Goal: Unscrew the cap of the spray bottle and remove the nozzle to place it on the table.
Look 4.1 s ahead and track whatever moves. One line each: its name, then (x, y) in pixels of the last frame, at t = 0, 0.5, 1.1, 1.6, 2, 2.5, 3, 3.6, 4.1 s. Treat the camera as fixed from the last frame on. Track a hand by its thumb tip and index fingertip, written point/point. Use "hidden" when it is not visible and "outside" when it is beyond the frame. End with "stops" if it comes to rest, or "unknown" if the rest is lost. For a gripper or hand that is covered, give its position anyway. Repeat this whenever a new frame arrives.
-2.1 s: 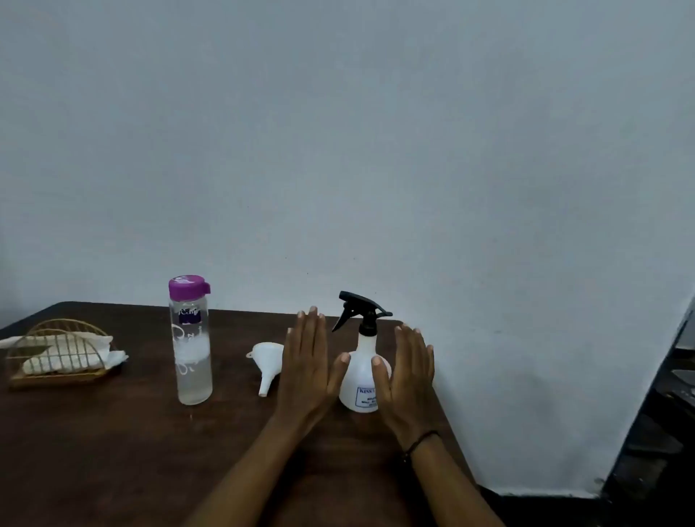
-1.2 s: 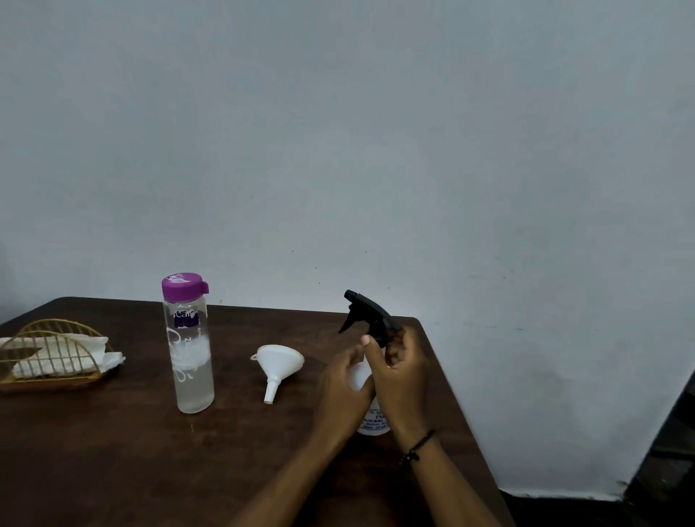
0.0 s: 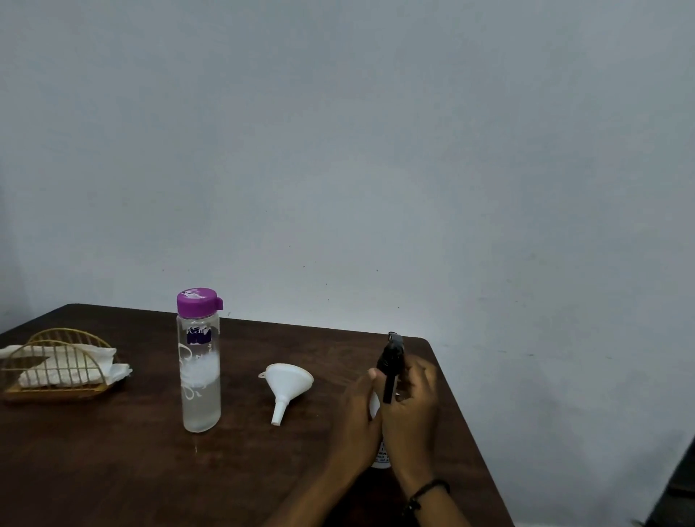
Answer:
left hand: (383, 381)/(396, 389) (383, 388)/(391, 384) (383, 393)/(396, 385) (393, 389)/(397, 381) (379, 380)/(396, 386) (385, 386)/(396, 379) (388, 389)/(394, 380) (392, 396)/(386, 375) (395, 393)/(389, 387)
right hand: (371, 372)/(385, 358) (377, 366)/(381, 357) (388, 368)/(394, 342) (383, 365)/(379, 352) (377, 364)/(383, 350) (373, 362)/(381, 355) (378, 361)/(382, 357) (382, 368)/(392, 347) (390, 360)/(395, 339)

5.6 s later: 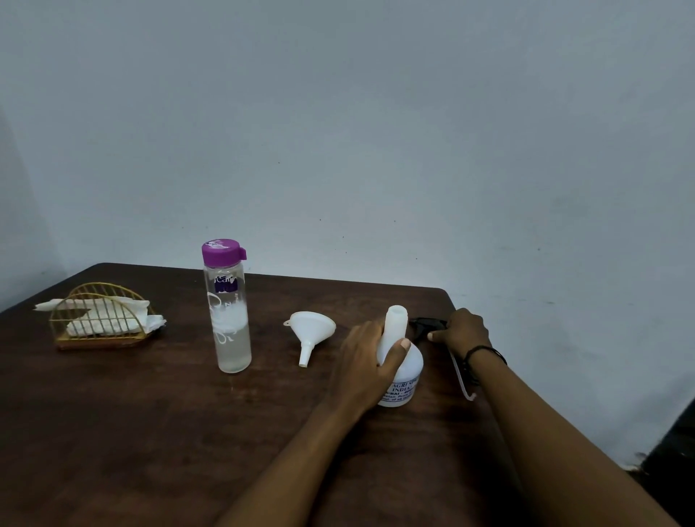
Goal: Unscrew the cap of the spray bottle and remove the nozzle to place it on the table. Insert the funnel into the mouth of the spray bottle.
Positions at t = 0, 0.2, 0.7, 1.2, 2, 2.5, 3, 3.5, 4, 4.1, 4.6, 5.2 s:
white plastic funnel: (311, 330) (311, 330) (311, 330) (310, 330) (307, 329) (310, 319) (323, 286) (383, 265) (393, 269) (396, 269) (402, 270) (402, 287)
left hand: (404, 339)/(390, 340) (396, 333)/(390, 321) (333, 304)/(333, 296) (300, 331)/(289, 309) (294, 331)/(279, 304) (283, 315)/(285, 299) (284, 281)/(290, 279) (344, 257)/(348, 272) (356, 260)/(360, 273) (358, 259)/(362, 272) (365, 257)/(368, 272) (369, 273)/(371, 288)
right hand: (426, 337)/(448, 334) (424, 332)/(448, 334) (442, 290)/(440, 299) (326, 345)/(326, 335) (294, 332)/(324, 328) (305, 329)/(331, 306) (328, 305)/(348, 254) (387, 291)/(419, 239) (400, 331)/(424, 282) (391, 334)/(418, 284) (387, 331)/(416, 285) (384, 331)/(407, 303)

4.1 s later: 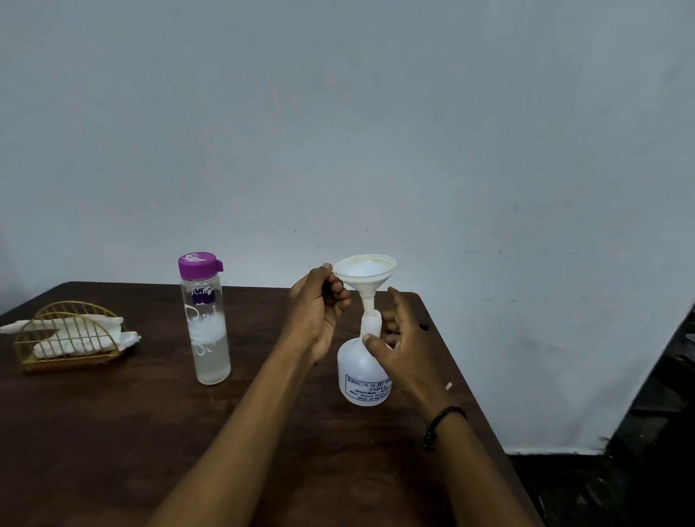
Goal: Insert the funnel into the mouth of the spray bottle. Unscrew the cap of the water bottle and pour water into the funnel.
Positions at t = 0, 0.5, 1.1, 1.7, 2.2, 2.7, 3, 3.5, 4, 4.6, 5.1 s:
white plastic funnel: (366, 274) (372, 274) (373, 290) stops
clear water bottle: (206, 329) (206, 329) (206, 329) (206, 329) (206, 329) (206, 329) (206, 329) (214, 334) (228, 339) (235, 340) (234, 341)
purple bottle cap: (199, 265) (199, 265) (199, 265) (199, 265) (199, 265) (199, 265) (199, 265) (212, 271) (227, 273) (228, 275) (233, 275)
left hand: (331, 266)/(335, 278) (337, 264)/(340, 278) (341, 279)/(343, 293) (326, 276)/(339, 306) (280, 276)/(289, 303) (195, 279)/(198, 297) (186, 288)/(168, 271) (222, 299)/(202, 269) (237, 308)/(222, 273) (245, 306)/(230, 277) (245, 308)/(221, 273)
right hand: (365, 335)/(388, 287) (361, 333)/(387, 288) (358, 333)/(379, 305) (356, 334)/(391, 290) (392, 306)/(408, 289) (257, 300)/(254, 298) (209, 284)/(215, 256) (186, 286)/(213, 258) (206, 286)/(227, 263) (214, 289)/(225, 268) (215, 281)/(228, 243)

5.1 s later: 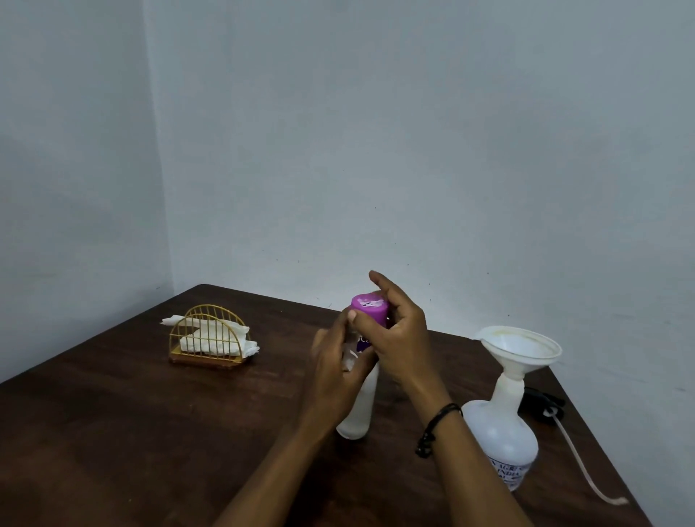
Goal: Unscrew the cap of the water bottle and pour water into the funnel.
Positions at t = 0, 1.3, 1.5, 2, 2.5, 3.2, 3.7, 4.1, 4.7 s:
right hand: (353, 312)/(368, 274) (352, 301)/(374, 276) (358, 303)/(374, 276) (355, 305)/(383, 274) (348, 305)/(373, 278) (357, 300)/(376, 277) (356, 307)/(380, 276) (357, 309)/(382, 272) (359, 304)/(374, 279)

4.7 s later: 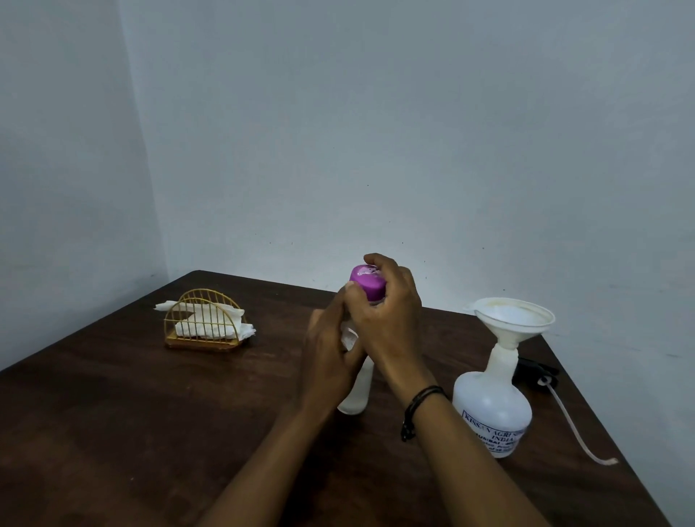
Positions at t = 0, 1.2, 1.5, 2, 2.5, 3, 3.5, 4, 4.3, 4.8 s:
clear water bottle: (357, 354) (342, 345) (344, 345) (346, 346) (392, 341) (601, 340) (655, 382) (672, 387) (676, 383) (680, 381)
purple bottle cap: (368, 280) (380, 313) (372, 369) (395, 389) stops
left hand: (372, 330)/(358, 291) (357, 314)/(333, 284) (359, 316)/(335, 285) (364, 316)/(339, 281) (406, 308)/(391, 270) (457, 261)/(451, 272) (470, 287)/(466, 322) (482, 296)/(479, 317) stops
right hand: (351, 280)/(366, 255) (366, 321)/(391, 302) (371, 380)/(374, 370) (346, 354)/(348, 329) (374, 330)/(395, 298) (565, 319)/(598, 266) (594, 365)/(613, 334) (606, 369)/(608, 330) (611, 370)/(607, 325) (612, 369)/(613, 317)

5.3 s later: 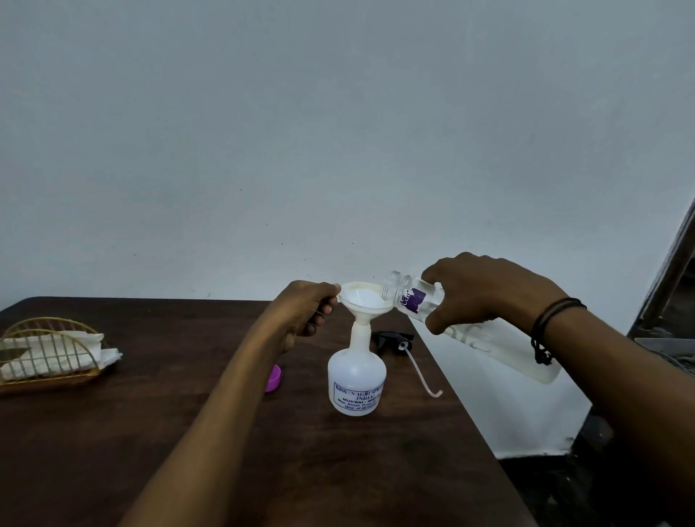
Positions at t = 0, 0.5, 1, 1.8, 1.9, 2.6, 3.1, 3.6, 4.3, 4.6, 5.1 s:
clear water bottle: (468, 325) (468, 324) (469, 321) (471, 320) (471, 320) (470, 318) (470, 312) (472, 307) (473, 298) (470, 288) (456, 263)
right hand: (427, 326)/(431, 292) (425, 327)/(427, 287) (427, 325)/(427, 289) (429, 323)/(429, 287) (429, 324)/(429, 288) (429, 322)/(428, 286) (428, 317)/(423, 279) (431, 315)/(423, 276) (435, 304)/(423, 270) (435, 296)/(420, 266) (449, 281)/(420, 270)

